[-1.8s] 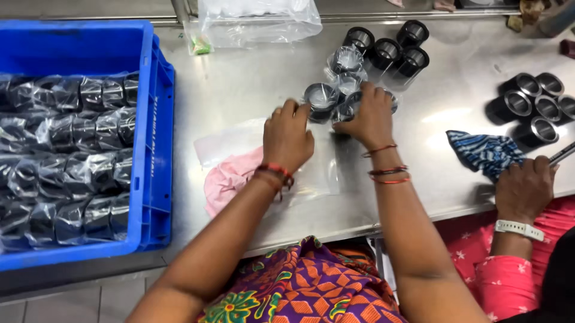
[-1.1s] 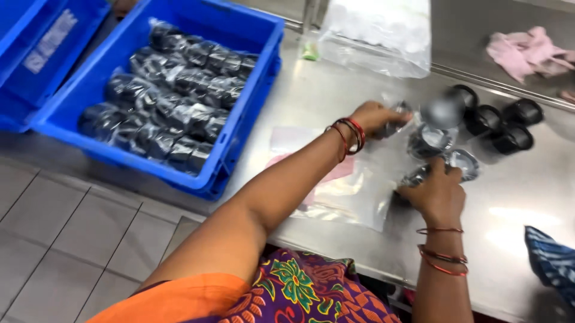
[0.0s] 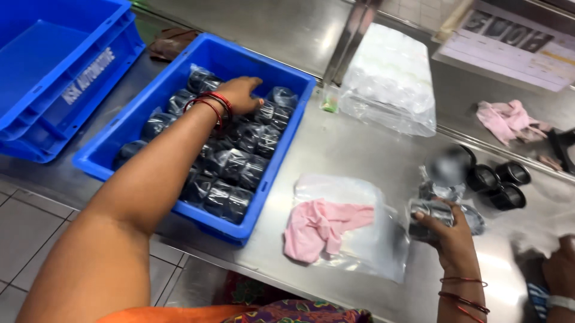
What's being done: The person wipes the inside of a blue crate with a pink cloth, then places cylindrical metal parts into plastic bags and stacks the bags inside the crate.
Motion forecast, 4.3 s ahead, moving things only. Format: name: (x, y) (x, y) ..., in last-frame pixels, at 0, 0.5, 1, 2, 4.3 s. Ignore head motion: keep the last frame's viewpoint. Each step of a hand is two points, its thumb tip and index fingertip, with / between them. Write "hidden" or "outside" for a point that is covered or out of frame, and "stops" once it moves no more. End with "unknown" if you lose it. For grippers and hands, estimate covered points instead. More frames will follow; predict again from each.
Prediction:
blue crate filled with bagged parts: (202, 139) (202, 139) (202, 139) (227, 156) (6, 7)
empty blue crate: (54, 67) (54, 67) (54, 67) (54, 67) (159, 140)
pair of bagged black cylindrical parts: (429, 218) (261, 84) (246, 74) (235, 78) hidden
left hand: (264, 105)/(261, 80) (237, 90)/(245, 85) (237, 86)/(241, 79) (236, 86)/(234, 72) outside
right hand: (420, 217)/(431, 201) (259, 98)/(254, 66) (238, 85)/(253, 59) (289, 107)/(289, 94) (288, 125)/(277, 122)

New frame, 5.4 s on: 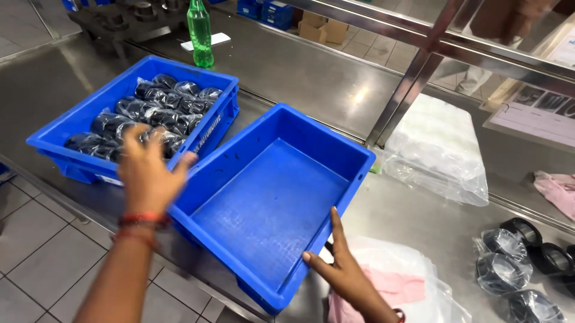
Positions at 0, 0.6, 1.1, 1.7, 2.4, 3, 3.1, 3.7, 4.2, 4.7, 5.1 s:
blue crate filled with bagged parts: (139, 121) (145, 116) (147, 127) (131, 146) stops
empty blue crate: (270, 202) (267, 201) (269, 203) (246, 201) (246, 201) (271, 205) (271, 205) (268, 204) (262, 200) (270, 199) (250, 196)
pink cloth: (386, 292) (386, 292) (386, 292) (357, 293) (434, 238) (246, 218) (238, 208) (267, 159) (244, 222) (284, 179) (328, 193)
left hand: (197, 160)/(167, 134) (155, 147)/(148, 168) (140, 151)/(141, 168) (250, 248)/(249, 219) outside/(372, 315) (270, 261)/(255, 263) (276, 266)/(259, 274) (279, 309)/(256, 279) (275, 312)/(251, 281) (284, 313)/(261, 281) (283, 317)/(265, 285)
right hand: (307, 255)/(333, 206) (303, 249)/(333, 207) (315, 253)/(335, 206) (358, 300)/(365, 275) (456, 223)/(450, 212) (254, 237)/(234, 225) (247, 215)/(229, 202) (273, 162)/(261, 154) (223, 239)/(251, 236) (260, 228)/(254, 222) (349, 180)/(342, 170)

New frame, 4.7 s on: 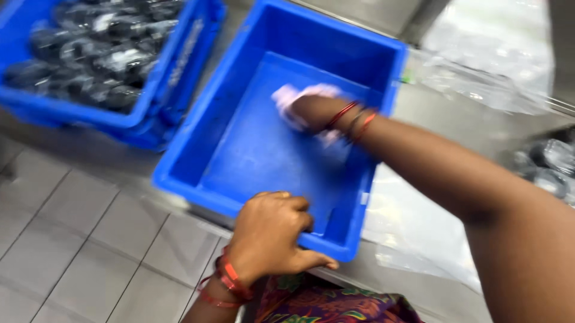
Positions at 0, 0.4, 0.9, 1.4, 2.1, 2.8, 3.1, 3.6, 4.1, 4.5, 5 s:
empty blue crate: (283, 130) (266, 128) (316, 135) stops
pink cloth: (301, 106) (372, 123) (501, 121) (458, 140) stops
bagged black cylindrical part: (562, 218) (562, 218) (562, 218) (562, 218) outside outside stops
black cylindrical metal part: hidden hidden hidden outside outside outside outside (546, 287) (517, 257) (522, 266) (548, 224)
clear plastic bag: hidden hidden hidden hidden hidden hidden (505, 265) (556, 278) (504, 264) (516, 266) (551, 223)
left hand: (336, 273)/(301, 237) (332, 273)/(305, 239) outside (516, 285)/(522, 285) (527, 269)/(531, 261) (507, 260)/(501, 258) (518, 261)/(517, 256) outside (506, 259)/(514, 245) (516, 271)/(519, 238) (525, 276)/(522, 265)
right hand: (281, 168)/(272, 160) (408, 108)/(398, 93) (526, 150)/(547, 117) outside (547, 226)/outside (574, 228)/outside (569, 296)/outside (512, 287)/(523, 251) (516, 263)/(529, 261) (511, 271)/(531, 266) outside

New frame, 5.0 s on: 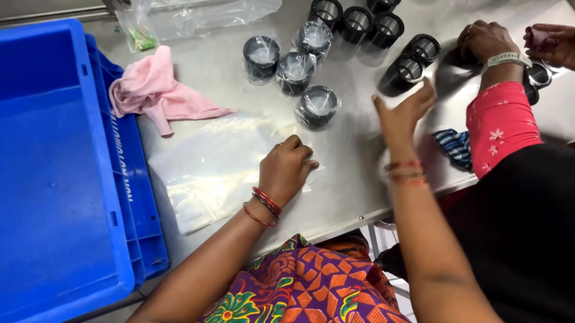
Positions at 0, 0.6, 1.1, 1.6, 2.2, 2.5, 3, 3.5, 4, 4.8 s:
black cylindrical metal part: (401, 75) (362, 129) (334, 166) (294, 164) (304, 161) (323, 137) (259, 103) stops
black cylindrical metal part: (422, 50) (422, 50) (422, 50) (422, 50) (422, 50) (422, 50) (422, 50) (379, 64) (345, 129) (329, 161)
clear plastic bag: hidden (303, 166) (311, 162) (299, 177) (303, 164) (320, 139) (258, 99) stops
left hand: (317, 165)/(311, 158) (310, 164)/(307, 160) (310, 158)/(310, 149) (292, 184)/(282, 150) (288, 175)/(282, 157) (287, 178)/(284, 163) (287, 176)/(288, 166) (290, 170)/(287, 161) (290, 170)/(289, 162) (295, 149)/(294, 146)
right hand: (376, 99)/(425, 77) (357, 149)/(374, 91) (330, 176)/(319, 141) (296, 168)/(306, 157) (306, 164)/(313, 152) (322, 159)/(342, 92) (300, 97)/(297, 68) (368, 75)/(399, 58) (328, 149)/(370, 97) (325, 156)/(324, 135)

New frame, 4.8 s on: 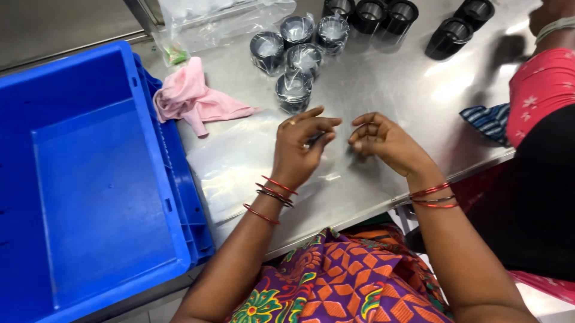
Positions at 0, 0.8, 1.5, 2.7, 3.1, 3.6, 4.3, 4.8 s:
black cylindrical metal part: (361, 146) (326, 153) (348, 94) (335, 67) stops
black cylindrical metal part: (448, 39) (448, 39) (448, 39) (448, 39) (325, 155) (323, 147) (352, 117) (348, 94)
clear plastic bag: (336, 148) (329, 154) (350, 91) (342, 87) (342, 87) (342, 87) (342, 87) hidden
clear plastic bag: hidden hidden hidden (331, 147) (333, 152) (328, 154) (354, 117) (348, 94)
left hand: (330, 133)/(329, 130) (313, 157)/(313, 144) (320, 164)/(319, 156) (318, 148)/(318, 145) (328, 132)/(328, 128) (324, 161)/(311, 148) (329, 163)/(324, 149) (329, 158)/(325, 157)
right hand: (358, 141)/(356, 122) (334, 162)/(335, 143) (345, 117)/(363, 85) (351, 143)/(355, 127) (323, 173)/(323, 139) (330, 158)/(335, 143) (353, 136)/(362, 113) (381, 80)/(422, 52)

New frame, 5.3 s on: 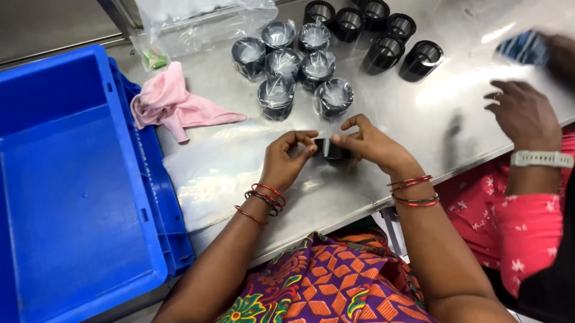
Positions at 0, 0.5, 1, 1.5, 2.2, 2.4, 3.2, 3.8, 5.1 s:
black cylindrical metal part: (276, 97) (276, 97) (276, 97) (276, 97) (276, 97) (282, 100) (319, 57) hidden outside
black cylindrical metal part: (317, 69) (317, 69) (317, 69) (317, 69) (317, 69) (317, 69) (317, 69) (344, 64) outside
black cylindrical metal part: (333, 98) (333, 98) (333, 98) (333, 98) (333, 98) hidden hidden hidden outside
black cylindrical metal part: (332, 149) (313, 161) (310, 154) (310, 153) (334, 105) (334, 95) (357, 131) (356, 127) (50, 260)
clear plastic bag: (322, 151) (318, 166) (316, 161) (310, 153) (334, 105) (334, 95) (357, 131) (356, 127) (44, 263)
left hand: (314, 150)/(311, 146) (303, 135)/(301, 132) (309, 167)/(303, 149) (302, 168)/(298, 140) (300, 158)/(292, 143) (305, 138)/(296, 115) (339, 75)/(309, 34) (340, 89)/(346, 60) outside
right hand: (335, 142)/(345, 128) (309, 178)/(305, 144) (312, 160)/(318, 145) (311, 160)/(314, 147) (335, 123)/(351, 83) (324, 116)/(348, 67) (353, 151)/(361, 108) (352, 145)/(362, 106) (37, 209)/(22, 229)

